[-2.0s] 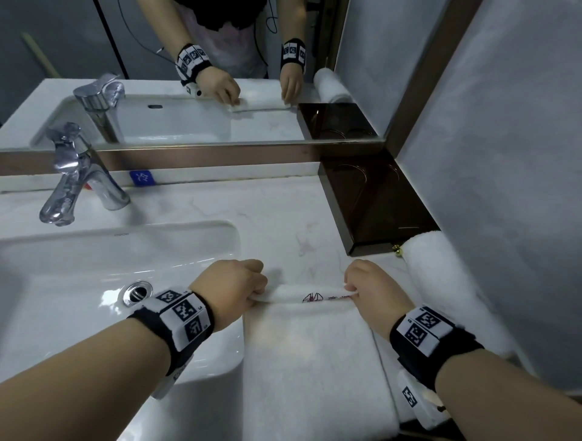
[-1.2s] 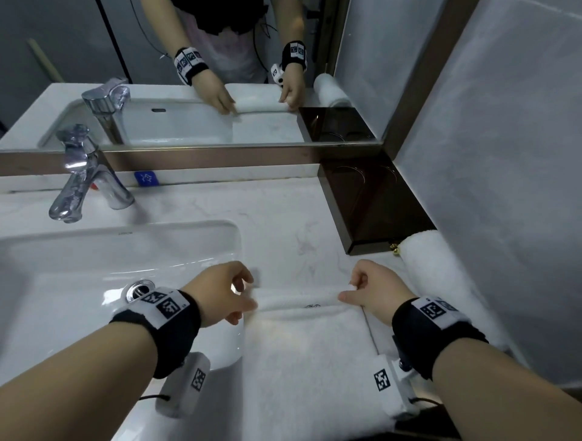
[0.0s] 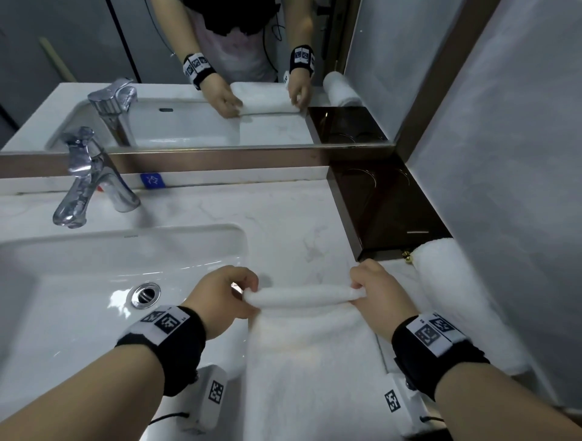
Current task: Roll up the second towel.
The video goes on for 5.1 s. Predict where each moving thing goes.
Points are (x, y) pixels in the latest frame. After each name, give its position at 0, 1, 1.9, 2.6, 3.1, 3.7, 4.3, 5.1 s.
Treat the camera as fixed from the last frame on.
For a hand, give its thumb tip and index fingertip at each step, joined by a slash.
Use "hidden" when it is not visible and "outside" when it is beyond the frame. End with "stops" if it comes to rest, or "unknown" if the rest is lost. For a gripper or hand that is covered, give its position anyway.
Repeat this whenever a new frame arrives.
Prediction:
white towel: (315, 356) (316, 370) (318, 391) (320, 395) (323, 390) (329, 373) (334, 352) (336, 366)
left hand: (249, 316)/(254, 297) (251, 317)/(257, 317) (248, 352)/(252, 331) (247, 352)/(254, 338) (311, 353)/(306, 328) (310, 345)/(313, 313) (320, 304)/(323, 283) (322, 316)/(321, 277)
right hand: (358, 293)/(359, 296) (347, 307)/(367, 306) (358, 330)/(352, 322) (360, 342)/(354, 330) (352, 338)/(355, 335) (324, 338)/(324, 316) (338, 309)/(338, 290) (343, 314)/(336, 271)

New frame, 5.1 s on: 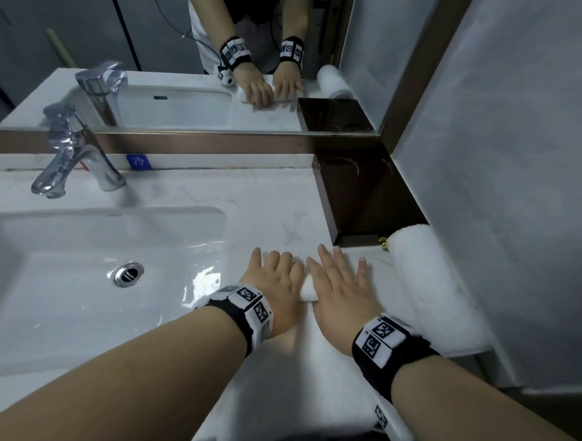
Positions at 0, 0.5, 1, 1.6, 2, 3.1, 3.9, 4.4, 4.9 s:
white towel: (305, 344) (300, 357) (304, 367) (309, 366) (303, 370) (307, 393) (304, 375) (303, 358) (299, 340)
left hand: (293, 295)/(296, 259) (305, 303)/(298, 261) (292, 304)/(295, 286) (288, 321)/(294, 315) (297, 334)/(302, 311) (281, 367)/(280, 347) (271, 347)/(269, 315) (251, 310)/(269, 284) (249, 287)/(277, 259)
right hand: (316, 295)/(311, 253) (305, 316)/(320, 272) (315, 330)/(318, 286) (319, 320)/(321, 305) (317, 337)/(310, 308) (345, 380)/(346, 346) (344, 351)/(349, 332) (342, 325)/(349, 302) (338, 302)/(348, 284)

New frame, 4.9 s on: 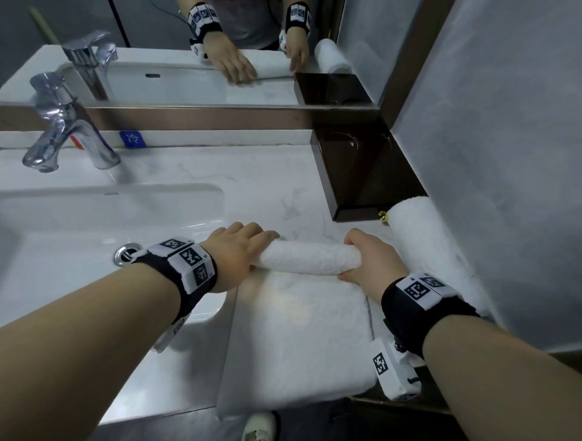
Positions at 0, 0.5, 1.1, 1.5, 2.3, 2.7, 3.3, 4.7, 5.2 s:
white towel: (300, 311) (303, 308) (308, 315) (305, 322) (309, 335) (310, 337) (306, 352) (297, 360) (294, 357)
left hand: (249, 260)/(276, 233) (302, 264)/(297, 241) (309, 294)/(301, 246) (309, 310)/(305, 246) (285, 310)/(283, 287) (287, 315)/(296, 286) (284, 322)/(290, 302) (266, 340)/(276, 316) (265, 340)/(278, 307)
right hand: (338, 274)/(348, 256) (340, 272)/(348, 256) (360, 278)/(358, 267) (334, 268)/(332, 246) (342, 303)/(331, 289) (339, 318)/(329, 289) (315, 339)/(326, 303) (311, 332)/(315, 300) (312, 363)/(331, 332)

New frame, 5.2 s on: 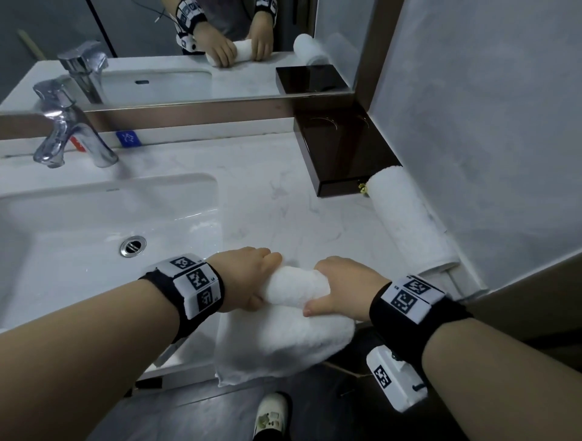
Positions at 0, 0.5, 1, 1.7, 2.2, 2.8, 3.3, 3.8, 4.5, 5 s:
white towel: (287, 312) (296, 286) (296, 265) (296, 255) (293, 258) (289, 268) (287, 275) (288, 283) (287, 288) (288, 281)
left hand: (260, 301)/(270, 272) (253, 251)/(279, 234) (264, 222)/(285, 204) (273, 227)/(278, 214) (277, 229)/(284, 208) (286, 240)/(289, 217) (270, 249)/(276, 234) (277, 257)/(281, 226) (272, 268)/(274, 248) (276, 257)/(278, 228)
right hand: (302, 313)/(319, 288) (313, 261)/(323, 238) (314, 236)/(320, 218) (323, 235)/(314, 211) (289, 233)/(306, 217) (294, 242)/(305, 222) (287, 253)/(299, 221) (290, 257)/(305, 240) (304, 268)/(310, 246) (289, 249)/(304, 232)

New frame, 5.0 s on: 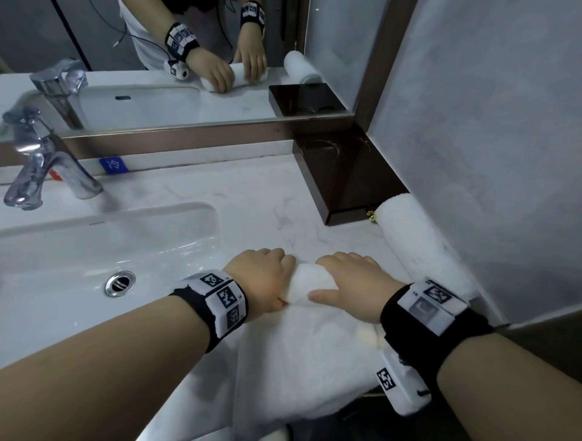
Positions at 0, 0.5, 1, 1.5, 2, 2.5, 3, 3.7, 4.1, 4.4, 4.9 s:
white towel: (305, 326) (304, 318) (299, 300) (294, 290) (300, 296) (302, 304) (300, 312) (299, 324) (298, 330) (302, 336) (304, 345)
left hand: (290, 297)/(289, 264) (294, 298)/(289, 266) (268, 265)/(278, 241) (276, 256)/(288, 231) (281, 265)/(286, 238) (269, 282)/(281, 256) (281, 295)/(294, 250) (271, 321)/(269, 304) (291, 332)/(292, 273) (293, 339)/(294, 283) (290, 387)/(293, 302)
right hand: (306, 291)/(317, 268) (312, 301)/(319, 272) (302, 269)/(306, 243) (301, 266)/(320, 254) (318, 273)/(320, 248) (304, 270)/(312, 248) (303, 300)/(317, 269) (348, 322)/(322, 278) (302, 345)/(311, 279) (313, 334)/(310, 286) (305, 347)/(312, 318)

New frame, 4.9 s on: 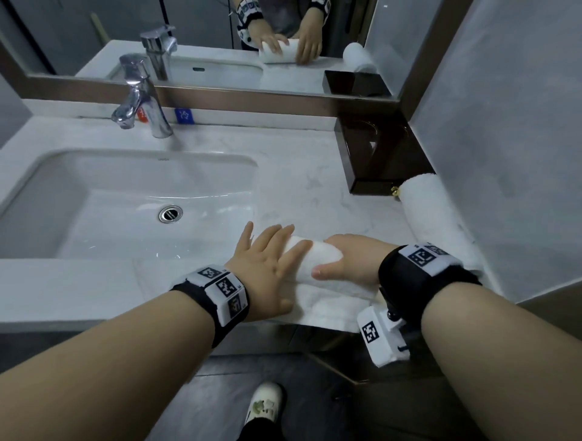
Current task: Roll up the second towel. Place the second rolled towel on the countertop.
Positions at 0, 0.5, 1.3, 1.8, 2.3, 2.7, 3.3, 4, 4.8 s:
white towel: (309, 273) (304, 277) (313, 261) (322, 226) (327, 216) (320, 219) (323, 233) (332, 241) (382, 231)
left hand: (290, 301)/(307, 235) (282, 271)/(300, 249) (293, 264)/(298, 242) (305, 225)/(312, 207) (307, 213)/(317, 196) (303, 229)/(323, 185) (287, 238)/(299, 218) (309, 222)/(332, 216) (361, 200)/(388, 167)
right hand: (309, 272)/(321, 258) (306, 284)/(326, 258) (309, 261)/(328, 257) (318, 237)/(338, 220) (324, 229)/(345, 210) (307, 233)/(339, 197) (298, 278)/(327, 219) (326, 259)/(348, 225) (367, 257)/(403, 234)

